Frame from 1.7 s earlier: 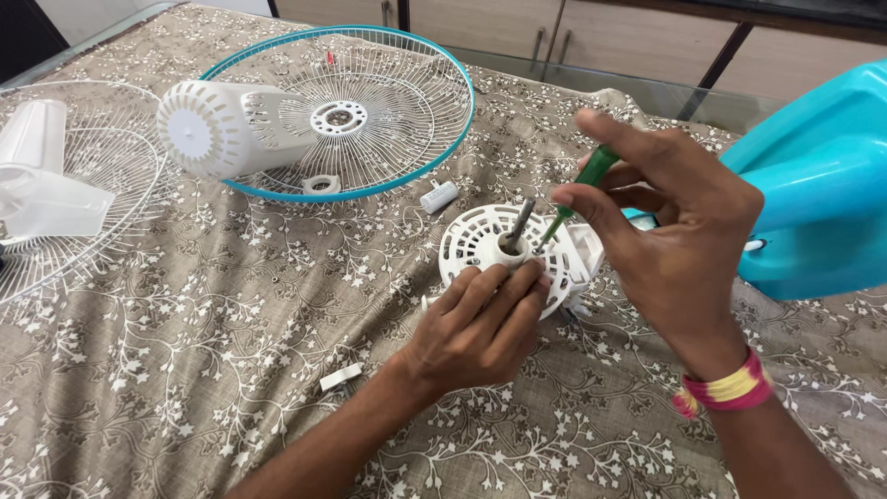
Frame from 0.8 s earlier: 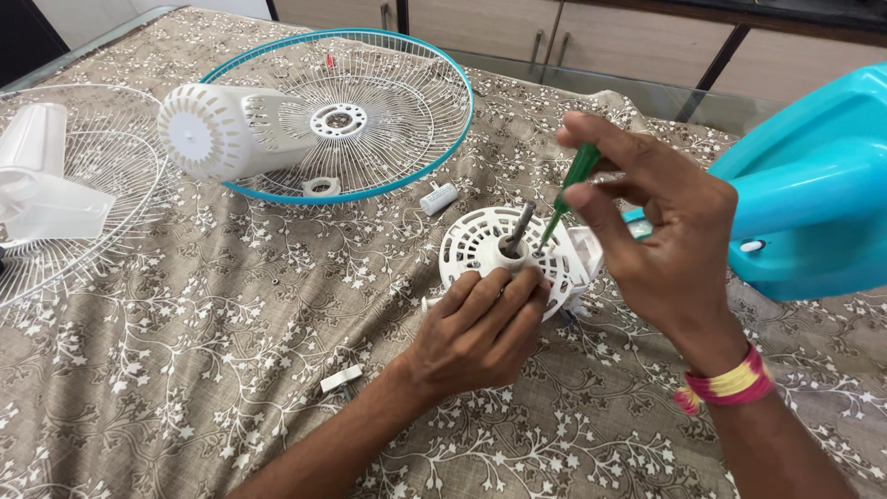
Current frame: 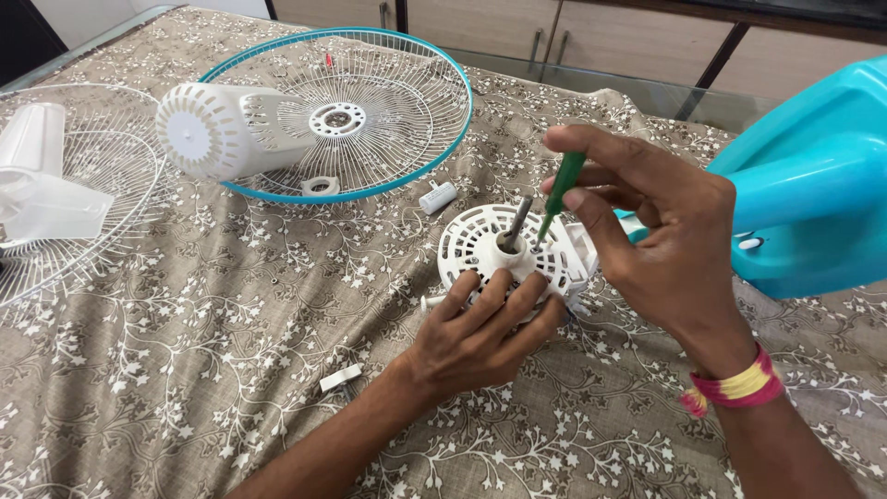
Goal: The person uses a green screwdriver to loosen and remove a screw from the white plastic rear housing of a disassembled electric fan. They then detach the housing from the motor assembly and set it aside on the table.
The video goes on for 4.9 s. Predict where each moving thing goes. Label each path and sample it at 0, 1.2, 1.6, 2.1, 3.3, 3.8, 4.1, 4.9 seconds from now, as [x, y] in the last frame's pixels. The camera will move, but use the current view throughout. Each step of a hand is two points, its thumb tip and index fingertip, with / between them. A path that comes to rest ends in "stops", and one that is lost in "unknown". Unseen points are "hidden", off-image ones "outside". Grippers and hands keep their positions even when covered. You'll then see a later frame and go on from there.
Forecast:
round white slotted fan motor housing: [503, 258] [502, 260] [504, 266] [506, 269] [510, 274] [507, 272] stops
left hand: [547, 322]/[548, 299] [555, 320]/[540, 309] [566, 325]/[554, 304] [571, 321]/[567, 299] [584, 323]/[569, 296] [582, 325]/[569, 292] [580, 330]/[571, 294] [572, 319]/[558, 293]
right hand: [569, 195]/[562, 126] [580, 165]/[581, 121] [576, 169]/[574, 123] [567, 167]/[564, 120] [557, 172]/[553, 126] stops

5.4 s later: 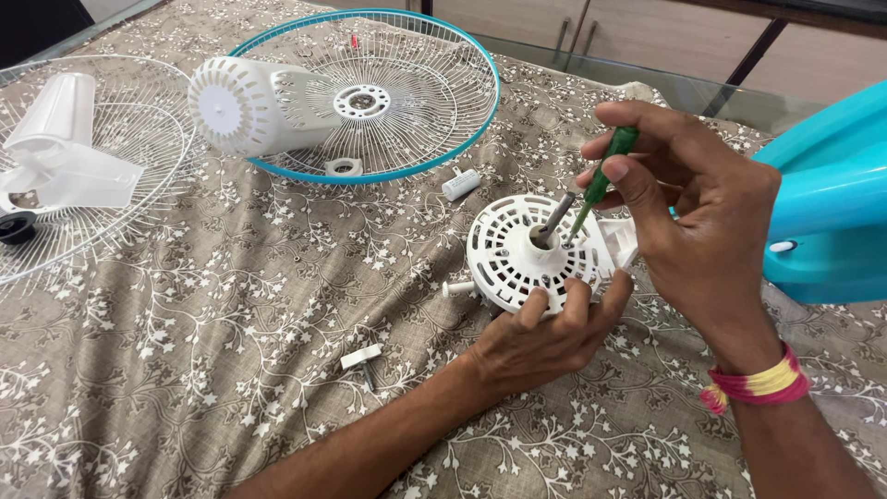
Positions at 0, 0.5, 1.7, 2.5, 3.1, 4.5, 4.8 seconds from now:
left hand: [611, 321]/[603, 279] [592, 322]/[584, 290] [599, 327]/[584, 307] [601, 322]/[583, 315] [603, 328]/[570, 319] [594, 327]/[584, 308] [586, 326]/[573, 314]
right hand: [606, 157]/[603, 110] [611, 158]/[608, 111] [617, 156]/[619, 109] [607, 156]/[609, 102] [603, 162]/[607, 106] [594, 169]/[603, 112] [592, 171]/[601, 113]

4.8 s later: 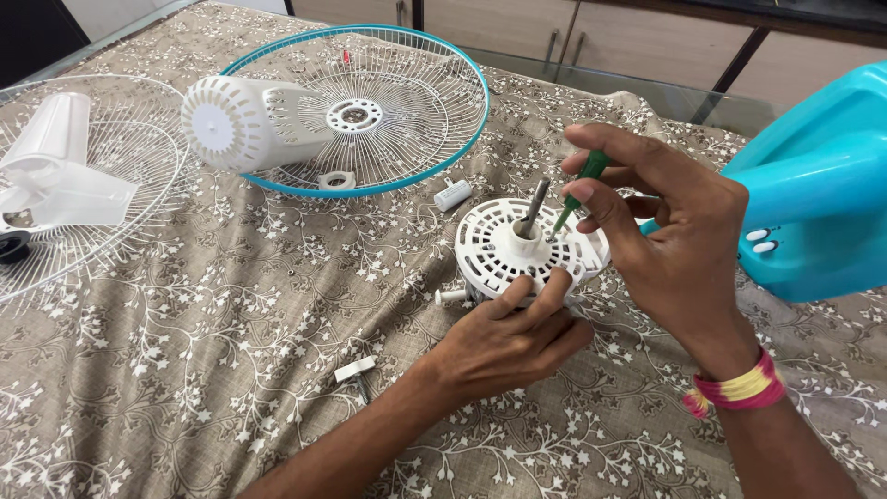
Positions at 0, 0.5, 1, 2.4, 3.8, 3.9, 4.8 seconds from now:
left hand: [574, 333]/[561, 321] [572, 342]/[558, 328] [570, 336]/[556, 329] [569, 340]/[557, 332] [567, 321]/[577, 297] [557, 309]/[560, 284] [553, 299]/[556, 276]
right hand: [571, 182]/[577, 126] [591, 170]/[594, 113] [579, 173]/[596, 105] [577, 178]/[568, 126] [582, 176]/[599, 107] [579, 175]/[612, 100] [603, 164]/[593, 119]

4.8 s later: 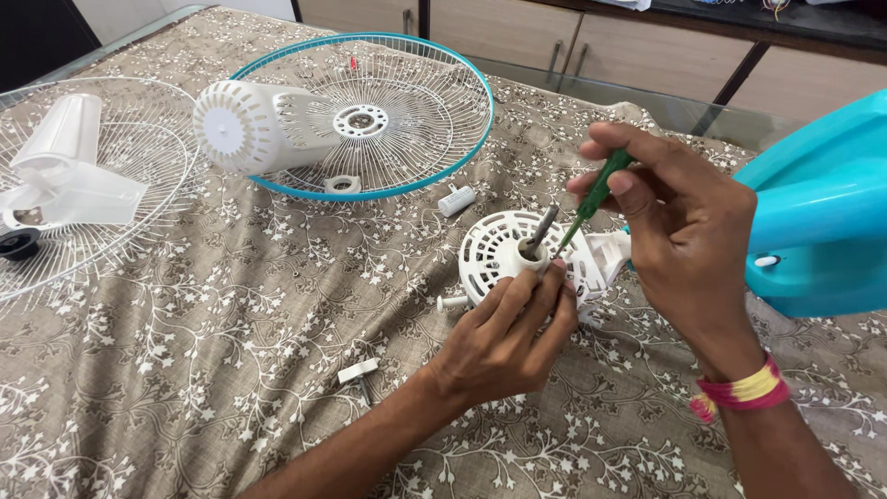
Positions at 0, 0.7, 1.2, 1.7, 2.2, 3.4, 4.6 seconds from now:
left hand: [556, 306]/[559, 283] [537, 300]/[525, 300] [522, 307]/[514, 242] [527, 293]/[515, 237] stops
right hand: [606, 174]/[596, 131] [586, 184]/[606, 139] [602, 172]/[601, 125] [590, 185]/[598, 118] [612, 174]/[597, 139] [611, 177]/[627, 153] [596, 182]/[629, 163]

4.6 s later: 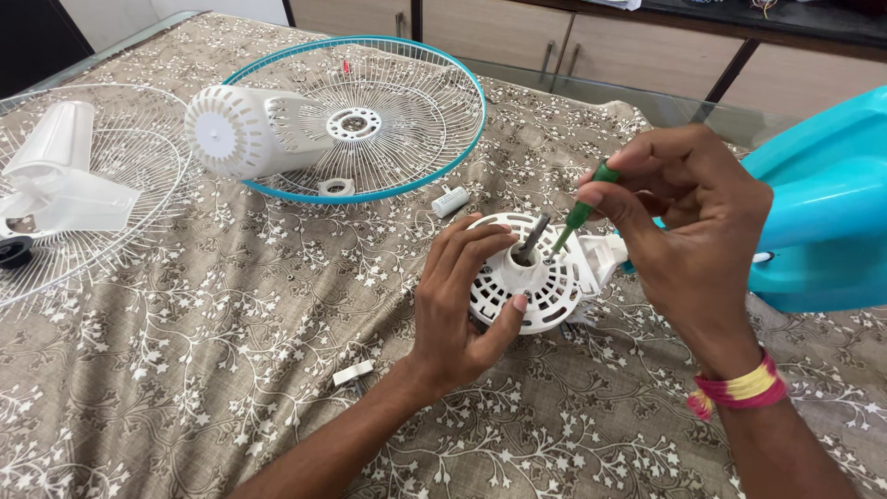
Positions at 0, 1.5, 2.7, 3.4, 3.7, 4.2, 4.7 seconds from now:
green screwdriver: [582, 208] [650, 197] [530, 233] [525, 232] [518, 238] [521, 241] [508, 235]
left hand: [514, 296]/[507, 243] [532, 338]/[513, 258] [529, 346]/[518, 259] [530, 350]/[517, 258] [528, 342]/[519, 256] [528, 353]/[520, 257] [531, 353]/[520, 261]
right hand: [587, 180]/[619, 162] [683, 143]/[664, 137] [512, 212]/[527, 166] [520, 215]/[513, 150] [511, 238]/[507, 185] [510, 237]/[520, 183] [498, 240]/[494, 175]

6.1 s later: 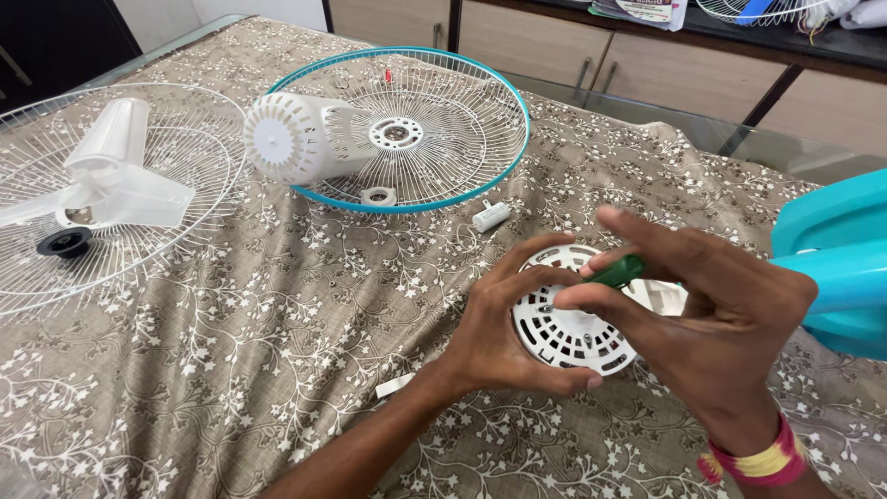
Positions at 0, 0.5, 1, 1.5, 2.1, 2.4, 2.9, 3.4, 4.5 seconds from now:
green screwdriver: [601, 281] [574, 272] [580, 266] [588, 272] [579, 263] [574, 268] [574, 265] [723, 210] [677, 214]
left hand: [582, 380]/[575, 287] [584, 380]/[576, 281] [581, 377]/[573, 279] [583, 377]/[576, 281] [586, 384]/[578, 280] [585, 382]/[575, 280] [586, 384]/[579, 274] [588, 378]/[562, 246] [600, 383]/[568, 246]
right hand: [579, 290]/[623, 215] [587, 268]/[565, 219] [570, 264]/[587, 215] [568, 271]/[603, 242] [575, 271]/[578, 196] [580, 275]/[559, 222] [562, 276]/[583, 225] [726, 188]/[776, 130] [673, 204]/[685, 158]

